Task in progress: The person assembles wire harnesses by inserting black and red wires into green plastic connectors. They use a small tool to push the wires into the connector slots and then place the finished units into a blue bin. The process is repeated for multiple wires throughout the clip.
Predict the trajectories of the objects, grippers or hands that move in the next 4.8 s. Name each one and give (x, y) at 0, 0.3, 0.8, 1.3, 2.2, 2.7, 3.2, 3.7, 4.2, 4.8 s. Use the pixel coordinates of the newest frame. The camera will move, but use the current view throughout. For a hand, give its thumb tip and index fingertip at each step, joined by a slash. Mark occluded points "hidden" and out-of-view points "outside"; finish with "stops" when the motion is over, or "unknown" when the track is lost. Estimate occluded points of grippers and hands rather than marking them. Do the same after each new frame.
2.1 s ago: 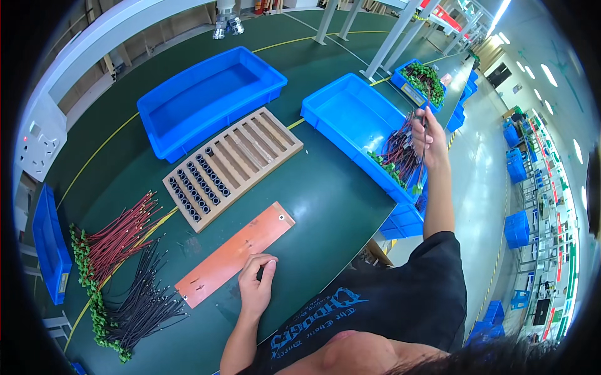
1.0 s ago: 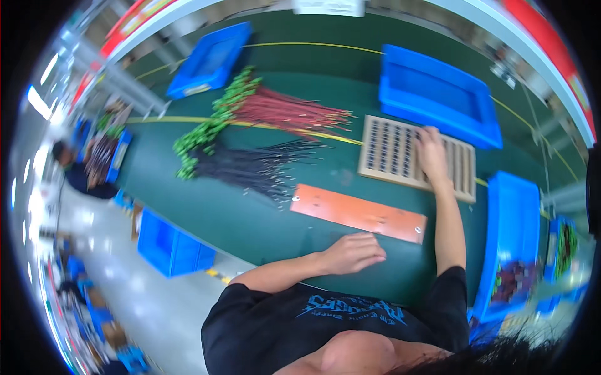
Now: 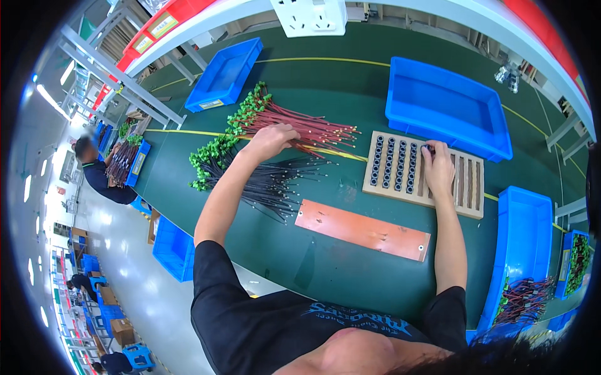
red wire with green connector: hidden hidden (277, 116) (225, 83) (226, 175) (142, 121) (203, 148) (214, 123) (225, 123) (206, 123)
left hand: (292, 142)/(296, 137) (288, 142)/(292, 136) (276, 122)/(277, 117) (240, 96)/(240, 97) (222, 170)/(223, 166) (143, 121)/(145, 114) (214, 146)/(207, 153) (224, 121)/(224, 115) (232, 132)/(237, 125) (236, 145)/(241, 138)

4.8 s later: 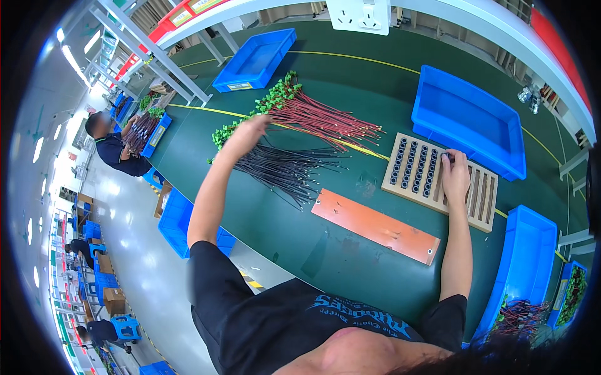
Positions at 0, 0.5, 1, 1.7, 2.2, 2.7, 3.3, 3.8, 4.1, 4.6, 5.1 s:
black cylindrical ferrite core: (450, 157) hidden hidden hidden hidden hidden hidden (428, 238) (417, 241) (412, 243) (387, 253)
red wire with green connector: (236, 102) (217, 98) (360, 223) (356, 239) (337, 241) (335, 239) (349, 226) (346, 239) (347, 243) (344, 243) (349, 247)
black wire with green connector: hidden hidden (349, 226) (345, 241) (331, 242) (330, 241) (348, 228) (348, 239) (349, 242) (347, 245) (350, 250)
left hand: (261, 129)/(267, 123) (225, 106)/(230, 102) (366, 226)/(361, 221) (385, 241)/(382, 241) (381, 242)/(378, 245) (385, 246)/(386, 246) (332, 232)/(337, 218) (376, 244)/(375, 245) (379, 250)/(378, 251) (377, 251)/(379, 252) (377, 256)/(377, 256)
right hand: (446, 156)/(449, 153) (451, 158)/(448, 155) (413, 243)/(401, 230) (410, 243)/(411, 223) (391, 250)/(397, 229) (390, 251)/(389, 237) (422, 242)/(416, 236) (423, 238)/(421, 222) (427, 237)/(417, 231) (422, 239)/(424, 221) (395, 250)/(388, 237)

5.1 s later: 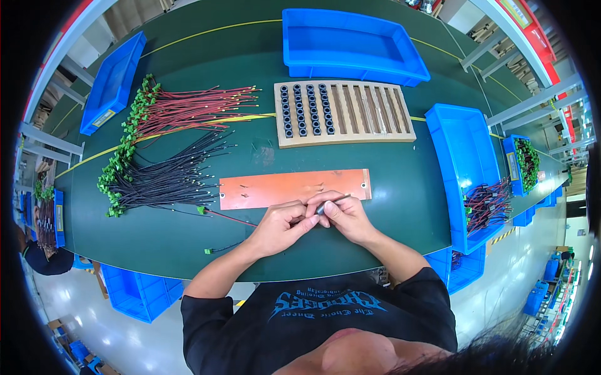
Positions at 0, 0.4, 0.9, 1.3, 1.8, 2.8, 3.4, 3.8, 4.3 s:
black cylindrical ferrite core: (321, 209) (334, 197) (292, 190) (284, 189) (281, 188) (281, 187) (279, 189) stops
red wire with green connector: (280, 224) (316, 209) (334, 179) (312, 183) (312, 184) (316, 184) (317, 186) (323, 182) (279, 165)
black wire with green connector: (282, 226) (314, 210) (332, 182) (310, 184) (309, 184) (324, 182) (322, 186) (325, 184) (305, 141)
left hand: (312, 217)/(313, 217) (292, 220)/(293, 215) (258, 205)/(261, 190) (242, 201)/(245, 190) (232, 192)/(234, 181) (236, 200)/(236, 190) (235, 203)/(236, 195) (237, 199)/(237, 191) (247, 201)/(258, 191)
right hand: (328, 202)/(313, 193) (348, 189)/(330, 182) (287, 197)/(275, 192) (282, 192)/(272, 186) (280, 192)/(272, 185) (278, 190)/(271, 185) (275, 193)/(268, 188) (278, 193)/(269, 185) (271, 197)/(265, 191)

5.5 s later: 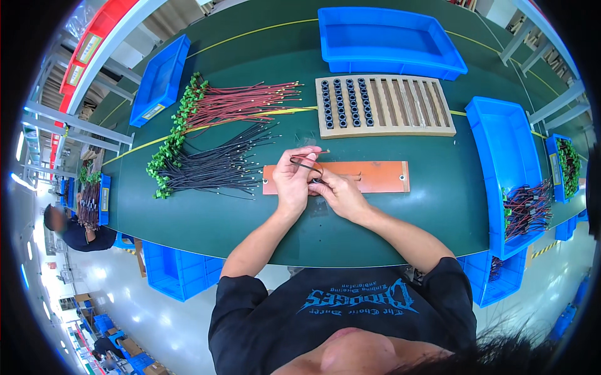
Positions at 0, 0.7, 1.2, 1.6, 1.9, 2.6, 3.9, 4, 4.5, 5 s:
black cylindrical ferrite core: (316, 181) (351, 162) (353, 161) (354, 161) (353, 161) (353, 160) (347, 170) (348, 170) (349, 170) (345, 177)
red wire with green connector: (302, 164) (347, 153) (348, 153) (350, 153) (350, 153) (351, 154) (342, 174) (342, 174) (351, 181) (346, 187)
black wire with green connector: (304, 164) (346, 152) (348, 152) (350, 152) (350, 151) (350, 153) (343, 171) (343, 171) (351, 182) (346, 188)
left hand: (312, 156)/(310, 152) (325, 160)/(326, 157) (328, 161)/(328, 157) (330, 161)/(330, 156) (329, 160)/(329, 156) (331, 161)/(330, 156) (341, 179)/(337, 181) (341, 178)/(337, 180) (333, 178)/(338, 178) (343, 183)/(343, 171)
right hand: (312, 186)/(310, 177) (355, 160)/(351, 153) (357, 160)/(352, 152) (358, 160)/(353, 153) (358, 160)/(353, 153) (358, 160)/(354, 154) (359, 163)/(352, 161) (361, 159)/(353, 160) (362, 163)/(363, 163) (369, 170)/(373, 166)

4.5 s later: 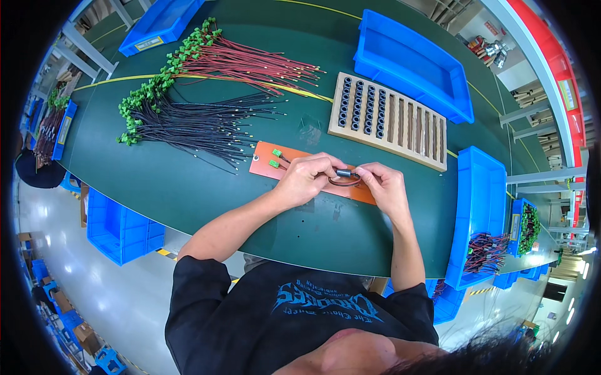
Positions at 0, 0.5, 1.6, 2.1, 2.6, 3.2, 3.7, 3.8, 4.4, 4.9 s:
black cylindrical ferrite core: (344, 172) (338, 178) (347, 181) (339, 180) (333, 178) (334, 183) (334, 179) (335, 180) (334, 181) (341, 180)
red wire with green connector: (343, 184) (337, 189) (338, 179) (331, 184) (328, 182) (331, 184) (333, 179) (333, 179) (334, 182) (340, 181)
black wire with green connector: (343, 185) (337, 189) (340, 177) (332, 185) (329, 185) (334, 188) (334, 177) (334, 178) (335, 179) (341, 178)
left hand: (326, 176)/(332, 177) (334, 183)/(339, 172) (346, 182)/(346, 185) (331, 179)/(339, 170) (326, 187)/(329, 178) (327, 188)/(334, 180) (329, 186)/(330, 179) (329, 186)/(330, 179) (330, 184)/(334, 167) (341, 184)/(350, 169)
right hand: (359, 170)/(358, 170) (365, 179)/(370, 177) (371, 177)/(357, 175) (366, 175)/(358, 182) (364, 176)/(356, 182) (362, 183)/(366, 186) (365, 185)/(368, 184) (366, 185)/(369, 186) (373, 187)/(377, 190) (377, 188)/(382, 193)

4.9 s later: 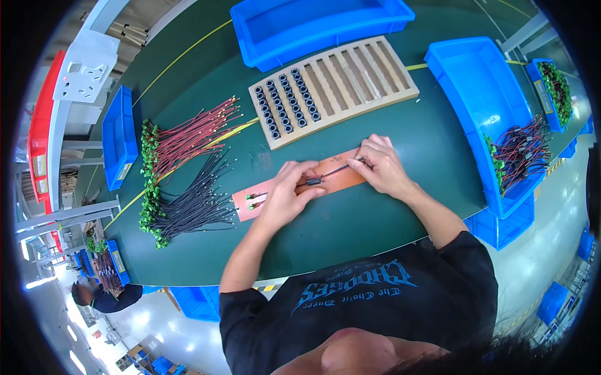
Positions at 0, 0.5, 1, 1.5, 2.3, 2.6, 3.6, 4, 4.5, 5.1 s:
black cylindrical ferrite core: (313, 181) (313, 180) (314, 180) (314, 180) (310, 176) (307, 174) (334, 212) (338, 215) (332, 211) (333, 213)
red wire with green connector: (312, 183) (341, 172) (312, 182) (311, 184) (300, 181) (303, 178) (332, 210) stops
black wire with green connector: (311, 180) (341, 170) (311, 179) (310, 180) (299, 179) (302, 175) (333, 210) (337, 213) (331, 208) (333, 208)
left hand: (316, 184)/(314, 166) (337, 175)/(338, 171) (311, 191)/(304, 173) (312, 187)/(305, 178) (296, 179)/(293, 167) (296, 179)/(300, 167) (335, 213)/(342, 204) (339, 218)/(345, 210) (331, 212)/(340, 207) (335, 214)/(347, 205)
right hand: (351, 164)/(361, 164) (348, 166)/(359, 167) (350, 159)/(361, 159) (330, 182)/(331, 145) (319, 194)/(326, 184) (344, 135)/(348, 123) (333, 154)/(322, 164) (332, 165)/(326, 171) (333, 167)/(325, 165) (329, 167)/(325, 176)

